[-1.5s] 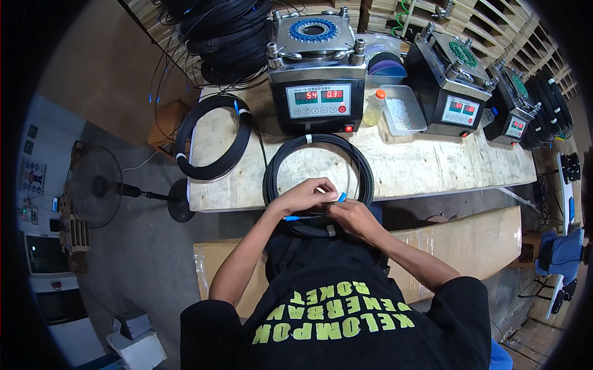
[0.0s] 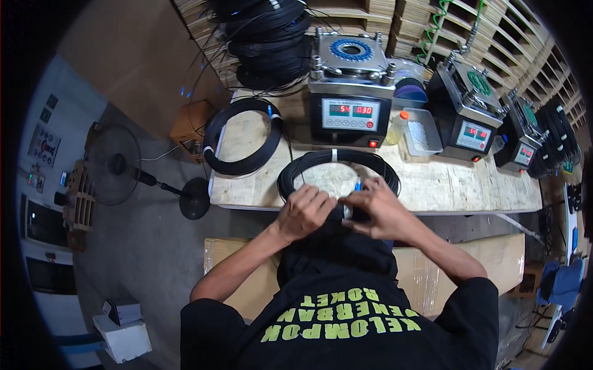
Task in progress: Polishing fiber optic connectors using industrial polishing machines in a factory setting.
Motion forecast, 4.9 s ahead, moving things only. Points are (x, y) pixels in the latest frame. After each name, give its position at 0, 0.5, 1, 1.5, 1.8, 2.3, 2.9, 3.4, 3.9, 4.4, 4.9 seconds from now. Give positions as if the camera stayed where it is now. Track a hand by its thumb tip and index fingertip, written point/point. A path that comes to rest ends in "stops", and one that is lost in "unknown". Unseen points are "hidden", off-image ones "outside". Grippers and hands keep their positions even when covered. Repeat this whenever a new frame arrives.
black cable coil with blue connectors: (338, 188) (255, 149) (237, 134) (247, 140) (246, 141) (249, 142) (237, 130) (237, 130) (237, 130) (237, 130) (244, 131)
left hand: (328, 205)/(329, 201) (235, 118)/(227, 109) (222, 102)/(221, 97) (234, 113)/(232, 105) (230, 115)/(231, 108) (230, 116)/(228, 106) (228, 126)/(227, 114) (245, 145)/(246, 144) (232, 184)/(230, 180) (220, 175)/(220, 173) (215, 175)/(217, 171)
right hand: (350, 224)/(345, 200) (256, 108)/(246, 93) (231, 99)/(228, 90) (242, 107)/(241, 98) (241, 110)/(241, 104) (243, 109)/(244, 103) (292, 153)/(282, 151) (287, 197)/(283, 192) (254, 183)/(257, 180) (251, 182)/(253, 180) (207, 140)/(215, 134)

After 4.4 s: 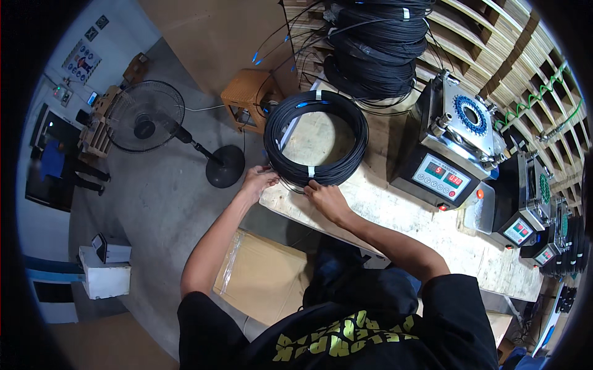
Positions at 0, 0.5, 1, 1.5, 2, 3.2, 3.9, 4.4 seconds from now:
left hand: (275, 173)/(274, 169) (267, 169)/(271, 165) (270, 164)/(274, 160) (270, 164)/(274, 160) (264, 154)/(271, 157) (280, 147)/(263, 131) (395, 143)/(400, 139) (534, 210)/(532, 207)
right hand: (310, 196)/(313, 195) (274, 132)/(283, 126) (262, 143)/(286, 119) (279, 132)/(284, 123) (288, 158)/(282, 157) (311, 134)/(305, 129) (419, 162)/(411, 154) (544, 253)/(543, 245)

